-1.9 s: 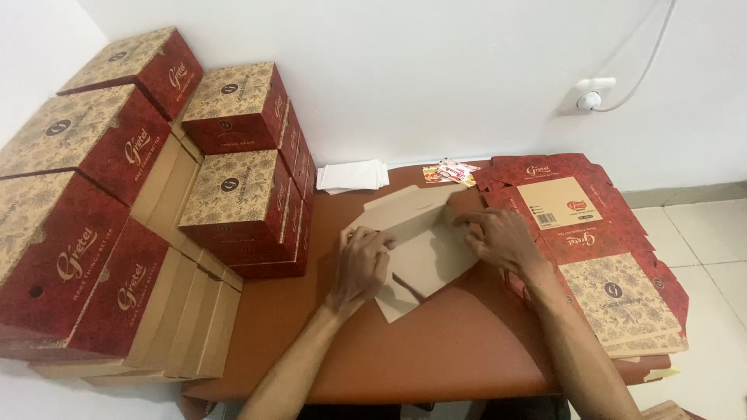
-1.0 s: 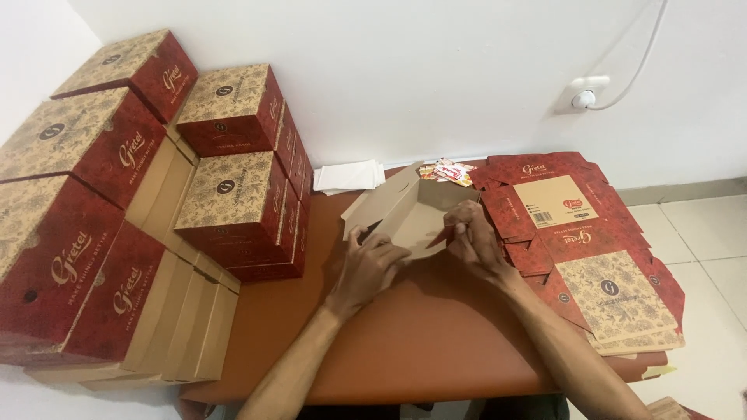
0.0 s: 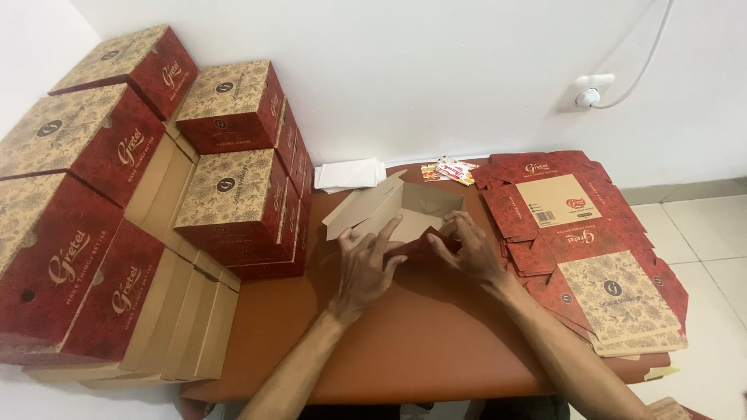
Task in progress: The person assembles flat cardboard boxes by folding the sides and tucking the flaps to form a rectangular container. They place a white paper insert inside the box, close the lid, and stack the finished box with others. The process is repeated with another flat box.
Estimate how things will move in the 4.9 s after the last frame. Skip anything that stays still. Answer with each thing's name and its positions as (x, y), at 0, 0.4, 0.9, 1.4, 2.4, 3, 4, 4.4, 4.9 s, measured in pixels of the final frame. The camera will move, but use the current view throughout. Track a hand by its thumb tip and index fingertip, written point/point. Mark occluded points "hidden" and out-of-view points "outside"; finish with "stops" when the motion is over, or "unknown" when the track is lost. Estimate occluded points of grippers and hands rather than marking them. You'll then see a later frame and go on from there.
red and tan patterned cardboard box: (409, 222) (408, 219) (414, 210) (414, 213) (402, 228) (398, 236) (402, 254) (414, 261) (415, 260)
small card with white back: hidden hidden hidden hidden hidden hidden hidden (461, 168) (454, 144)
left hand: (409, 254)/(400, 217) (405, 256)/(400, 221) (390, 257)/(395, 222) (382, 264)/(399, 227) (404, 255)/(407, 248) (411, 278)/(408, 272) (387, 281)/(390, 290) (377, 270)/(381, 283) (368, 261)/(383, 266)
right hand: (431, 237)/(443, 237) (420, 243)/(437, 240) (433, 232)/(441, 228) (435, 233)/(446, 230) (424, 269)/(432, 258) (411, 287)/(420, 266) (458, 209)/(472, 191) (469, 172)/(466, 164) (478, 152)/(475, 139)

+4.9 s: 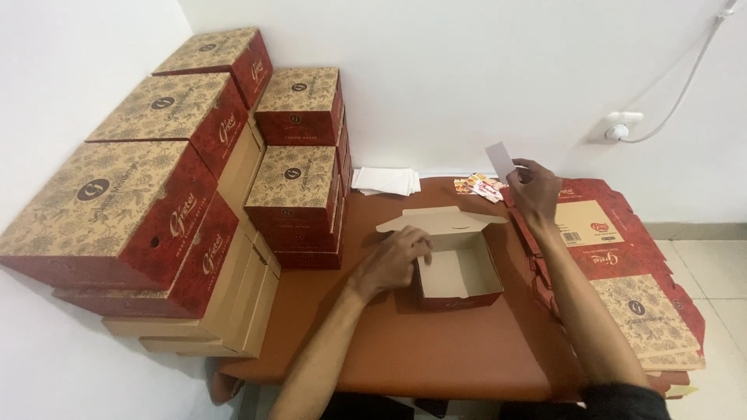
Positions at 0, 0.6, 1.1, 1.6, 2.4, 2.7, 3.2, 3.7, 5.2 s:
red and tan patterned cardboard box: (455, 264) (455, 264) (455, 264) (448, 257) (450, 257) (449, 248) (450, 254) (454, 256) (444, 239)
small card with white back: (501, 160) (463, 257) (463, 257) (463, 257) (463, 257) (463, 257) hidden hidden hidden
white paper napkin: hidden hidden hidden (381, 179) (424, 199) (439, 253) (465, 239) (443, 257) (438, 238)
left hand: (406, 261)/(421, 268) (377, 233)/(385, 210) (383, 214)/(378, 199) (386, 197)/(385, 194) (431, 219)/(440, 209) (471, 285)/(475, 284) (469, 238)/(467, 235) (472, 262)/(449, 260) (403, 237)/(407, 210)
right hand: (514, 171)/(512, 160) (471, 217)/(471, 212) (491, 216)/(495, 208) (485, 219)/(485, 212) (489, 216)/(504, 199) (488, 217)/(515, 194) (487, 218)/(512, 197) (487, 218)/(521, 191) (476, 230)/(481, 204)

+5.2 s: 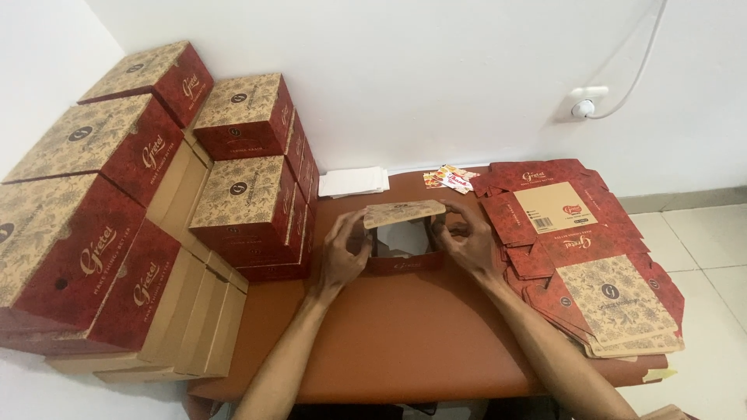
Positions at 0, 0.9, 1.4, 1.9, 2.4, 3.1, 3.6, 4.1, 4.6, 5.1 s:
red and tan patterned cardboard box: (404, 239) (400, 234) (400, 233) (398, 236) (397, 234) (226, 187) (219, 171) stops
left hand: (368, 240)/(368, 212) (384, 248)/(397, 235) (390, 263)/(396, 244) (394, 274)/(382, 214) (399, 274)/(381, 216) (282, 194)/(182, 184) (279, 203)/(283, 177) (287, 216)/(287, 185) (386, 246)/(388, 225) (382, 251)/(385, 236)
right hand: (439, 226)/(442, 199) (419, 248)/(412, 236) (417, 256)/(412, 243) (415, 258)/(409, 243) (426, 232)/(416, 220) (442, 220)/(438, 194) (438, 221)/(436, 194) (436, 222)/(433, 196) (478, 224)/(514, 200) (515, 221)/(515, 218)

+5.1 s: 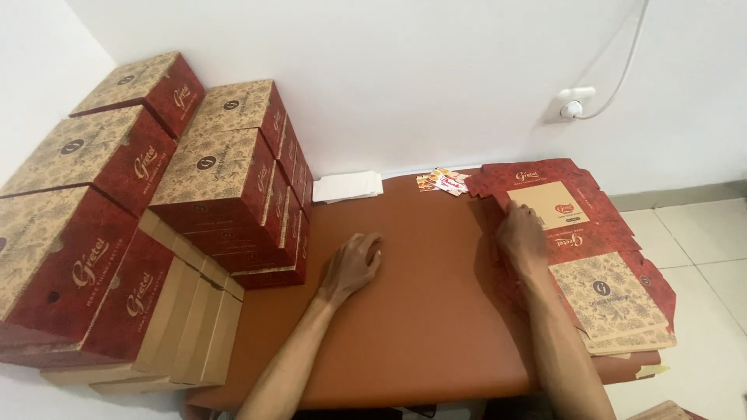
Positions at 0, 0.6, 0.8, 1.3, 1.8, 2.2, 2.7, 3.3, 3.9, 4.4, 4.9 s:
flat red and tan cardboard box blank: (572, 249) (584, 222) (636, 220) (553, 150) (421, 199) (390, 202) (392, 202) (401, 228) (396, 220) stops
left hand: (377, 255)/(380, 240) (377, 253)/(380, 240) (378, 253)/(380, 238) (385, 239)/(367, 207) (384, 250)/(353, 212) (355, 227)/(319, 197) (354, 234)/(332, 211) (358, 215)/(344, 204) (367, 232)/(338, 213) (366, 242)/(338, 214) (387, 267)/(389, 252)
right hand: (508, 221)/(508, 219) (589, 175)/(589, 155) (643, 194)/(656, 160) (575, 218)/(597, 233) (477, 194)/(498, 177) (502, 219)/(461, 205) (479, 218)/(476, 238) (435, 219)/(433, 223) (439, 224)/(444, 208) (452, 215)/(453, 195) (425, 255)/(422, 253)

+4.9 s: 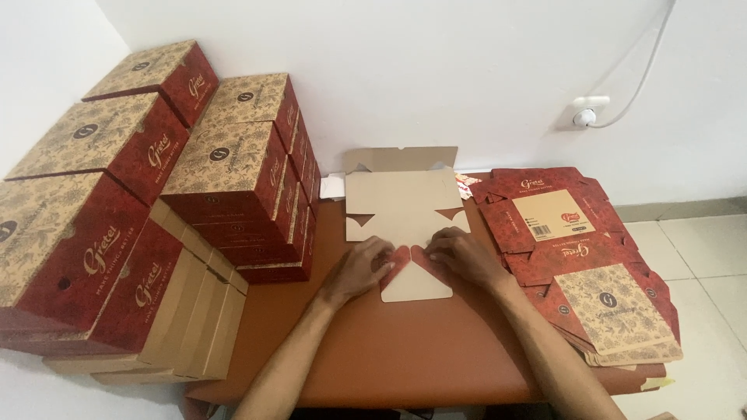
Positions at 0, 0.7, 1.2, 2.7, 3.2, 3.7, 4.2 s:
left hand: (391, 267)/(394, 252) (393, 280)/(396, 259) (388, 277)/(392, 253) (402, 291)/(381, 274) (401, 292)/(382, 274) (377, 248)/(350, 216) (375, 253)/(388, 236)
right hand: (430, 257)/(427, 255) (437, 274)/(427, 255) (428, 280)/(422, 251) (408, 286)/(412, 266) (406, 282)/(409, 264) (432, 243)/(442, 211) (429, 240)/(417, 236)

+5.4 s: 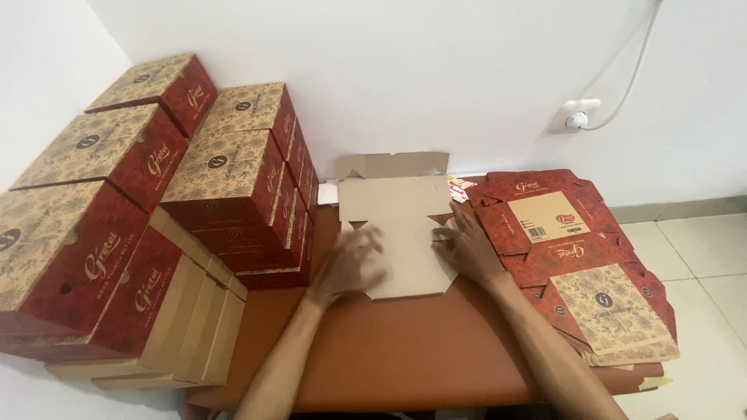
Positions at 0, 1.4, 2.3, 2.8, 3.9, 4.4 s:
flat red and tan cardboard box blank: (397, 226) (402, 251) (403, 255) (404, 245) (405, 261) (396, 273)
left hand: (382, 272)/(373, 254) (371, 253)/(357, 222) (374, 262)/(349, 223) (366, 250)/(365, 239) (411, 291)/(408, 260) (404, 287)/(395, 275)
right hand: (435, 247)/(434, 233) (435, 233)/(443, 211) (406, 271)/(429, 208) (437, 231)/(453, 194) (406, 258)/(408, 233) (409, 261)/(418, 261)

